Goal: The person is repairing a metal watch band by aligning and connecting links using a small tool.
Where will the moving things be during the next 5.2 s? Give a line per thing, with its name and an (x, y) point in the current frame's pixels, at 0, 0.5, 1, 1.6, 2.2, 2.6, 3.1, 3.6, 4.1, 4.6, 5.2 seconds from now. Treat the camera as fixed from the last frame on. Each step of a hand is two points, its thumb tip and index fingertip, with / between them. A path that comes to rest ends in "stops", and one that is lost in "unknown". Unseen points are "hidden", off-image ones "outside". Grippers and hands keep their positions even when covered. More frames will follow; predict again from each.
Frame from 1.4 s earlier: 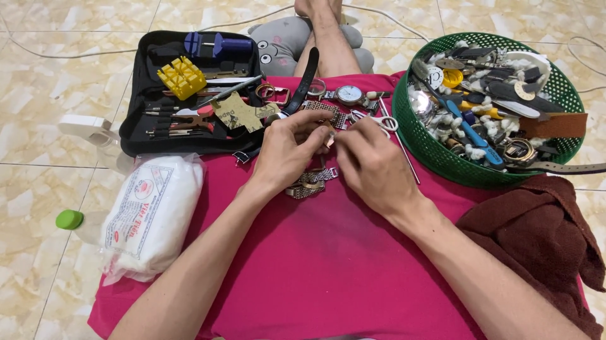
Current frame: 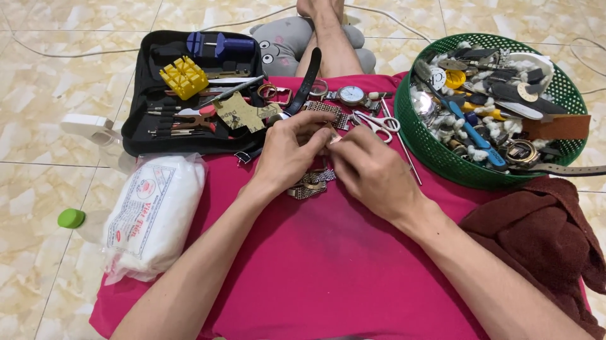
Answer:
left hand: (328, 130)/(333, 117) (328, 131)/(333, 118) (329, 130)/(332, 118) (327, 126)/(320, 121) (326, 129)/(324, 118) (326, 130)/(331, 124) stops
right hand: (335, 159)/(335, 146) (335, 160)/(334, 147) (334, 160)/(332, 148) (345, 144)/(346, 134) (347, 141)/(344, 133) (345, 137)/(347, 136) (341, 136)/(344, 146) (343, 137)/(342, 146) (343, 137)/(343, 145) (341, 138)/(341, 149) (341, 142)/(341, 152)

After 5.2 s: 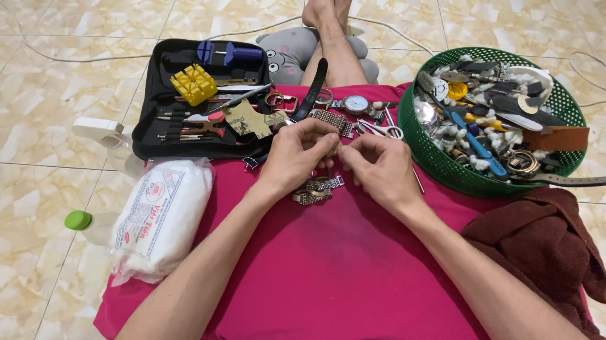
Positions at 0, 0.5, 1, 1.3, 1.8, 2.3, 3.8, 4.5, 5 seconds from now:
right hand: (345, 149)/(345, 160) (349, 141)/(349, 152) (344, 148)/(344, 159) (347, 144)/(347, 156) (347, 142)/(348, 155) (346, 147)/(345, 157) (345, 146)/(345, 158) (360, 132)/(358, 145) (355, 135)/(352, 149)

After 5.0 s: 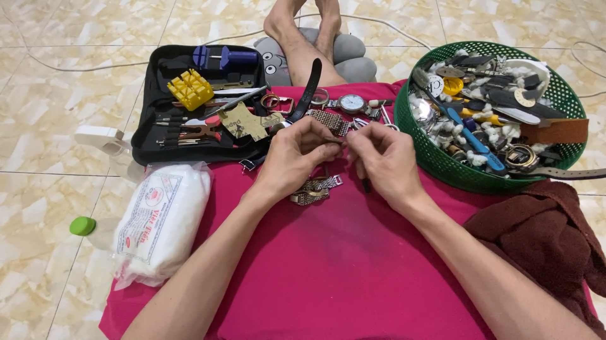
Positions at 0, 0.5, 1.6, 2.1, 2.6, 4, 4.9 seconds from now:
right hand: (352, 135)/(349, 149) (348, 141)/(347, 156) (350, 136)/(347, 150) (356, 131)/(353, 144) (349, 137)/(346, 147) (341, 148)/(341, 159) (343, 139)/(344, 152)

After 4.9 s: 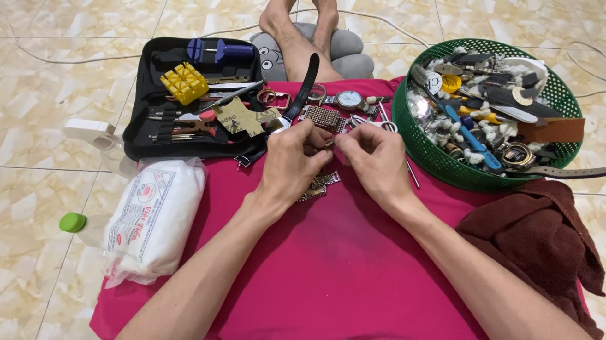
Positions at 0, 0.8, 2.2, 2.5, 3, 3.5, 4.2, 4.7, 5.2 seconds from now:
right hand: (340, 134)/(341, 148) (335, 145)/(335, 158) (345, 139)/(350, 145) (343, 142)/(350, 138) (338, 154)/(340, 142) (337, 158)/(340, 145) (336, 158)/(339, 147) (340, 151)/(343, 140) (336, 159)/(338, 145)

